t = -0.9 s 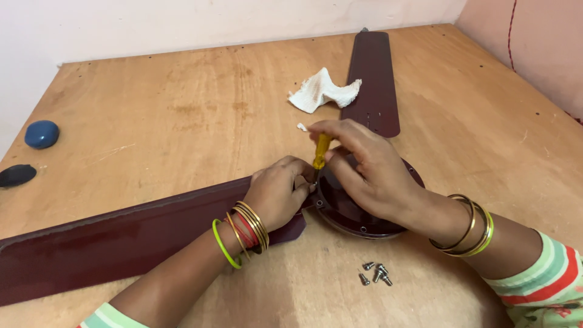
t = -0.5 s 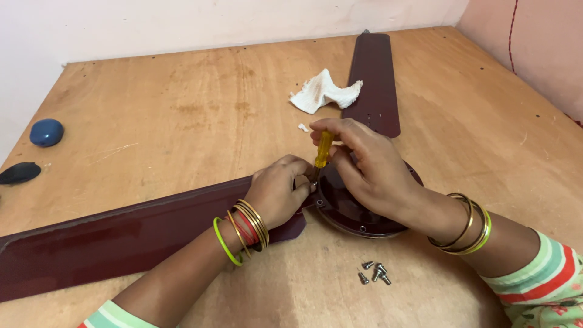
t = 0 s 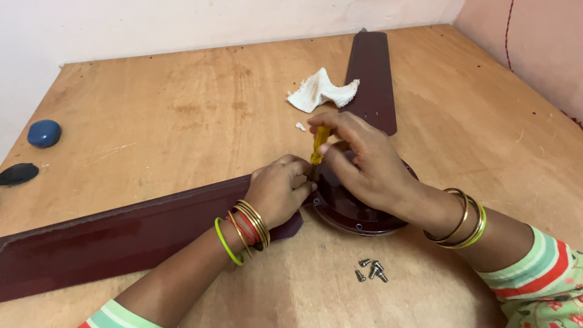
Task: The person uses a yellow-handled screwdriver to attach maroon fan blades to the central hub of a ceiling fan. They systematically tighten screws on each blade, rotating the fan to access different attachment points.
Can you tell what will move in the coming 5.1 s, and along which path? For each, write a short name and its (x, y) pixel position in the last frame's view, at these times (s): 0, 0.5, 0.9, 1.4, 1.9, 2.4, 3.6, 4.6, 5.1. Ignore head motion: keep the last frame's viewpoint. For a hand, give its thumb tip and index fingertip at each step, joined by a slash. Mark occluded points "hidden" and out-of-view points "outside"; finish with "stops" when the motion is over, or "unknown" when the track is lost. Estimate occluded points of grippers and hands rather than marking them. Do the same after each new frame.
yellow-handled screwdriver: (318, 150) (333, 127) (333, 126) (338, 120) (337, 120) (342, 118) (370, 124) hidden hidden
maroon fan blade: (137, 239) (137, 239) (137, 239) (137, 239) (137, 239) (137, 239) (130, 246) (124, 233) (126, 234)
left hand: (312, 187)/(311, 174) (317, 181)/(305, 173) (311, 174)/(299, 182) (304, 186)/(300, 171) (295, 179)/(294, 172) (330, 190)/(312, 195) (275, 261)/(286, 176) (258, 230)/(267, 165) (256, 231)/(262, 171)
right hand: (322, 150)/(310, 122) (341, 128)/(334, 90) (345, 126)/(337, 96) (351, 118)/(346, 89) (349, 119)/(344, 89) (347, 117)/(349, 81) (364, 108)/(362, 82) (335, 228)/(319, 213) (333, 217)/(320, 194)

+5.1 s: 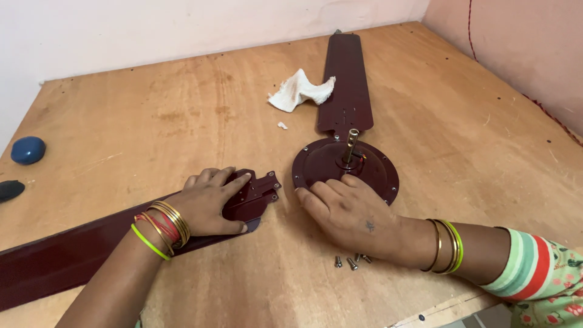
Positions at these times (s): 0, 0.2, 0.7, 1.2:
maroon fan hub with one blade: (345, 173) (345, 173) (343, 181) (338, 185)
left hand: (244, 232)/(246, 173) (249, 229)/(246, 175) (321, 185)/(297, 149) (314, 191)/(296, 154)
right hand: (316, 211)/(301, 189) (312, 204)/(322, 181) (332, 173)/(356, 136) (325, 178)/(354, 145)

